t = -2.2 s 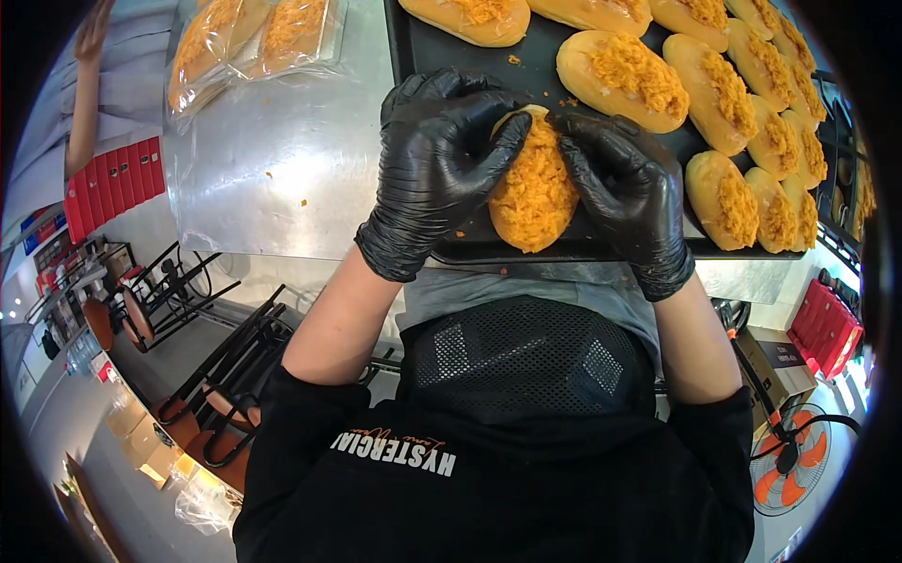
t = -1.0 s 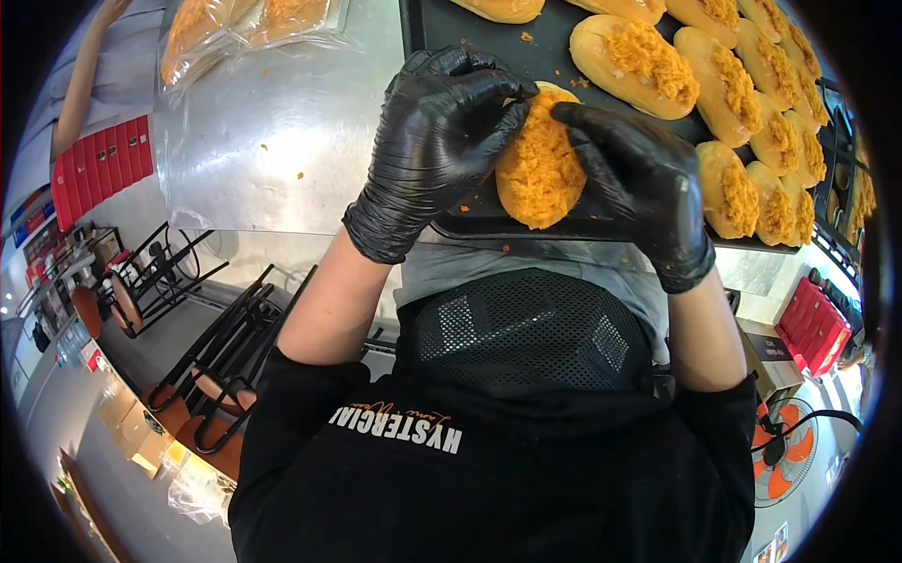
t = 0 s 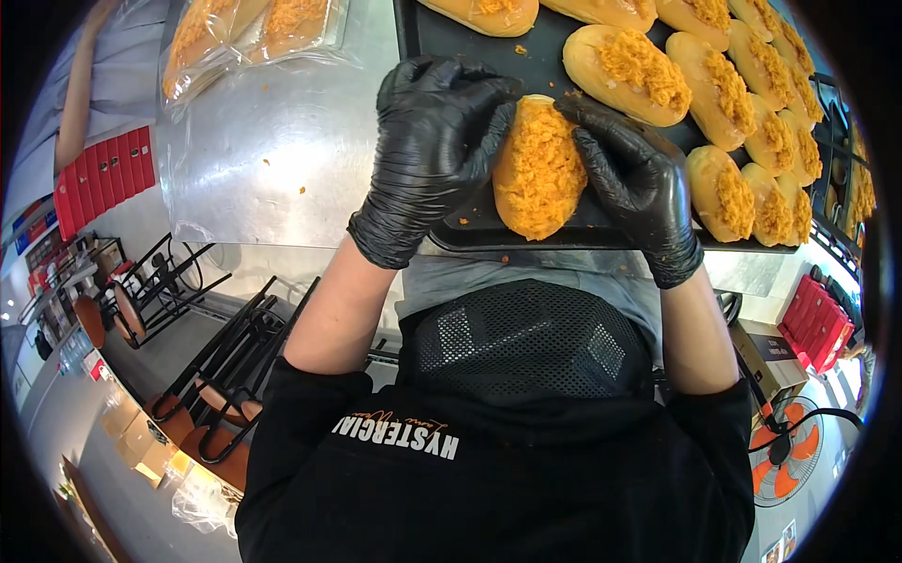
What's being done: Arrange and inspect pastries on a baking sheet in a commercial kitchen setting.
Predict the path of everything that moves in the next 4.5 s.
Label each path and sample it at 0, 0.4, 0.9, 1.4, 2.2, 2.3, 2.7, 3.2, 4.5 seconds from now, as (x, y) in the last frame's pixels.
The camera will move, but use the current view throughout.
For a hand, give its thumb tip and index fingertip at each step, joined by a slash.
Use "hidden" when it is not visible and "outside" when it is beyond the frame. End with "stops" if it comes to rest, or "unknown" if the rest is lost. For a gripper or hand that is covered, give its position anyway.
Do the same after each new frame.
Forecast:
left hand: (509, 120)/(510, 94) (510, 125)/(510, 100) (513, 124)/(516, 108) (495, 136)/(515, 114) (342, 179)/(342, 216) (327, 190)/(331, 222) (350, 221)/(359, 238) (441, 334)/(447, 329) (298, 280)/(293, 269)
right hand: (585, 142)/(585, 112) (590, 149)/(576, 102) (604, 155)/(575, 97) (620, 165)/(595, 111) (740, 222)/(748, 208) (753, 258)/(746, 249) (665, 311)/(661, 324) (599, 325)/(595, 304) (692, 193)/(665, 193)

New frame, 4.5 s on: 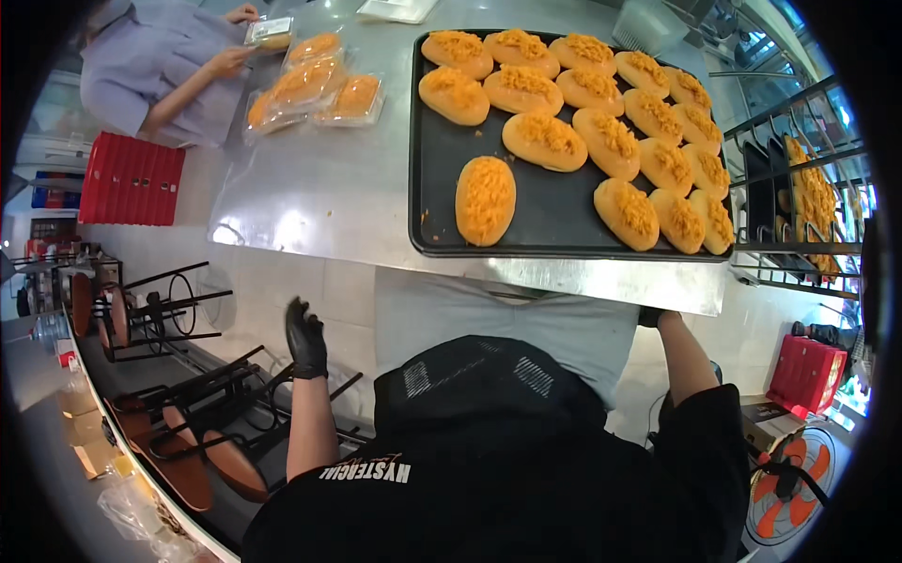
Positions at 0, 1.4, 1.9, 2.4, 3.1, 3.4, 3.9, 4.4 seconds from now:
black baking tray: (582, 137) (582, 137) (582, 137) (582, 137) (582, 137) (582, 137) (609, 139) (603, 150)
left hand: (304, 309)/(303, 299) (428, 208)/(425, 198) (433, 221)/(428, 209) (437, 224)/(427, 227) (427, 218)/(426, 216) (426, 203)/(426, 206) (441, 217)/(431, 221) (449, 258)/(436, 261)
right hand: (662, 272)/(639, 279) (607, 276)/(614, 264) (601, 277)/(612, 255) (592, 274)/(606, 245) (587, 271)/(603, 240) (586, 261)/(605, 227) (606, 259)/(614, 235) (619, 274)/(620, 255)

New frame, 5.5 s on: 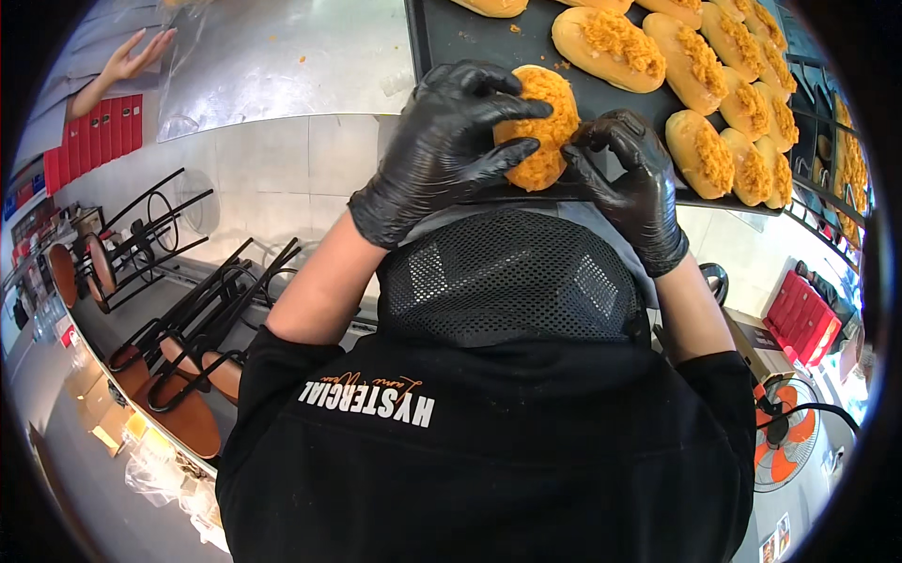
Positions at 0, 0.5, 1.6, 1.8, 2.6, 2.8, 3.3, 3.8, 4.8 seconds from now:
left hand: (522, 140)/(537, 109) (516, 139)/(531, 111) (516, 156)/(527, 134) (512, 159)/(525, 139) (529, 148)/(537, 117) (519, 138)/(526, 106) (529, 147)/(545, 120) (532, 161)/(553, 136) (494, 134)/(500, 112)
right hand: (569, 153)/(578, 137) (571, 158)/(585, 137) (547, 180)/(564, 153) (546, 176)/(562, 151) (571, 163)/(584, 152) (580, 157)/(593, 141) (566, 162)/(568, 135) (577, 168)/(586, 144) (581, 158)/(584, 142)

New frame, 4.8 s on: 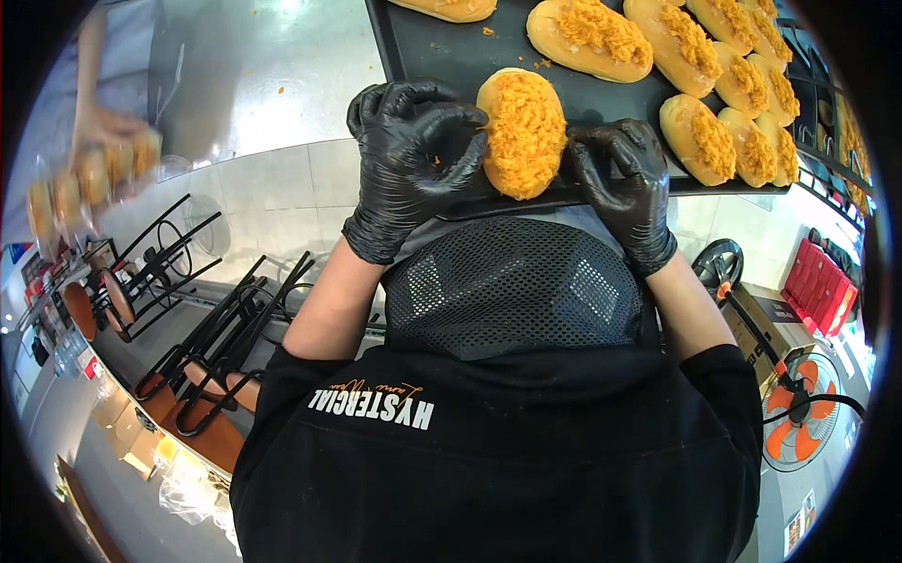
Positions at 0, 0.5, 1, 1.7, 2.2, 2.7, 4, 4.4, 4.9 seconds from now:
left hand: (475, 143)/(477, 121) (475, 137)/(474, 107) (486, 120)/(485, 82) (481, 113)/(480, 81) (511, 115)/(523, 83) (525, 117)/(528, 75) (513, 93)/(506, 70) (481, 85)/(471, 64) (473, 122)/(466, 97)
right hand: (570, 157)/(572, 140) (581, 143)/(583, 125) (580, 138)/(581, 118) (590, 154)/(594, 131) (575, 153)/(582, 129) (575, 133)/(586, 110) (555, 98)/(554, 75) (563, 95)/(565, 79) (575, 138)/(576, 113)

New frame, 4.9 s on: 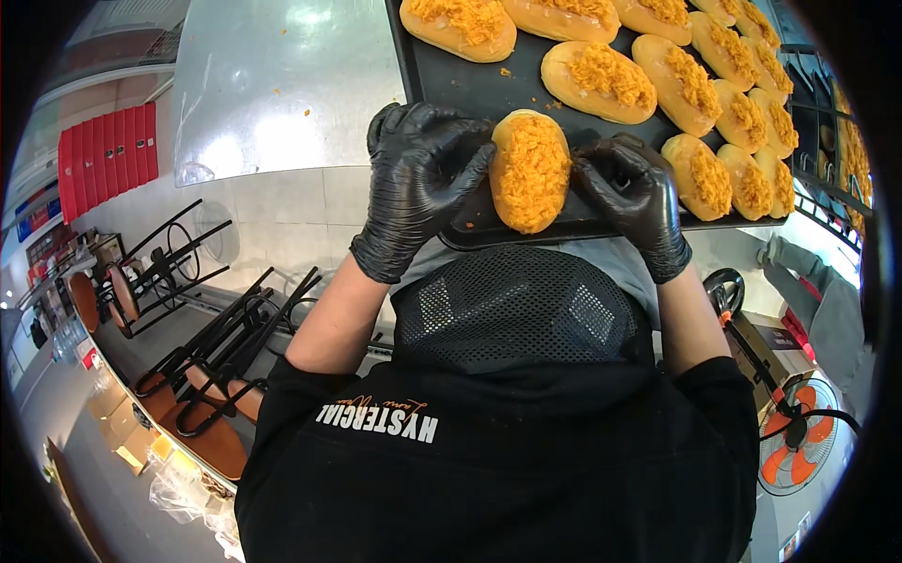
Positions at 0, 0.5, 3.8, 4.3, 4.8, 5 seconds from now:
oval bun with orange floss topping: (528, 170) (530, 173) (525, 145) stops

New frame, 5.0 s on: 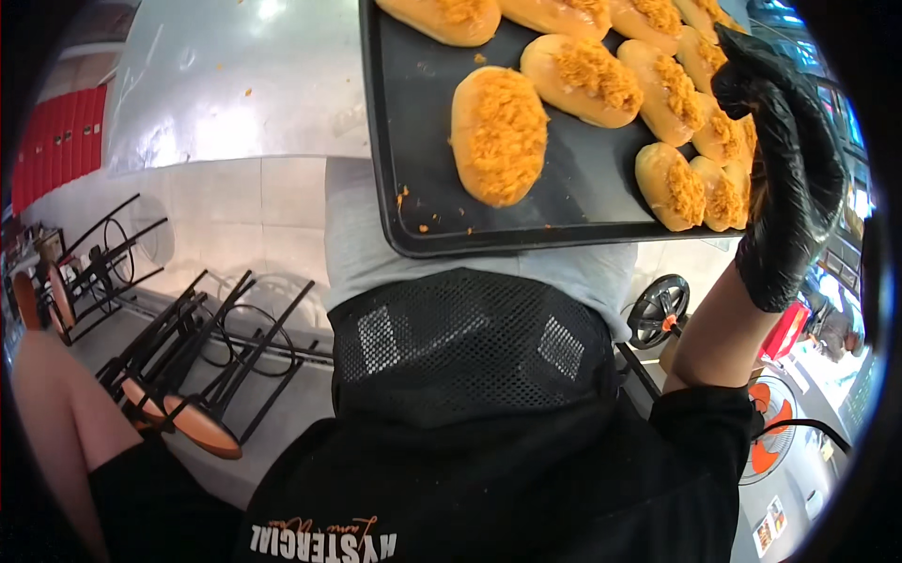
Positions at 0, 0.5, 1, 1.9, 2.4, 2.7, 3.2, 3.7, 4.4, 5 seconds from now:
left hand: (406, 181)/(394, 83) (453, 173)/(480, 86) (483, 187)/(504, 113) (483, 173)/(505, 122) (479, 154)/(489, 106) (490, 148)/(496, 106) (468, 140)/(479, 106) (410, 119)/(406, 94) (459, 145)/(459, 131) (467, 163)/(472, 125)
right hand: (769, 99)/(742, 45) (539, 192)/(567, 200) (518, 199)/(538, 190) (535, 183)/(554, 184) (536, 173)/(554, 174) (539, 168)/(555, 169) (544, 162)/(563, 169) (565, 157)/(575, 151) (567, 167)/(570, 147) (541, 159)/(564, 177)

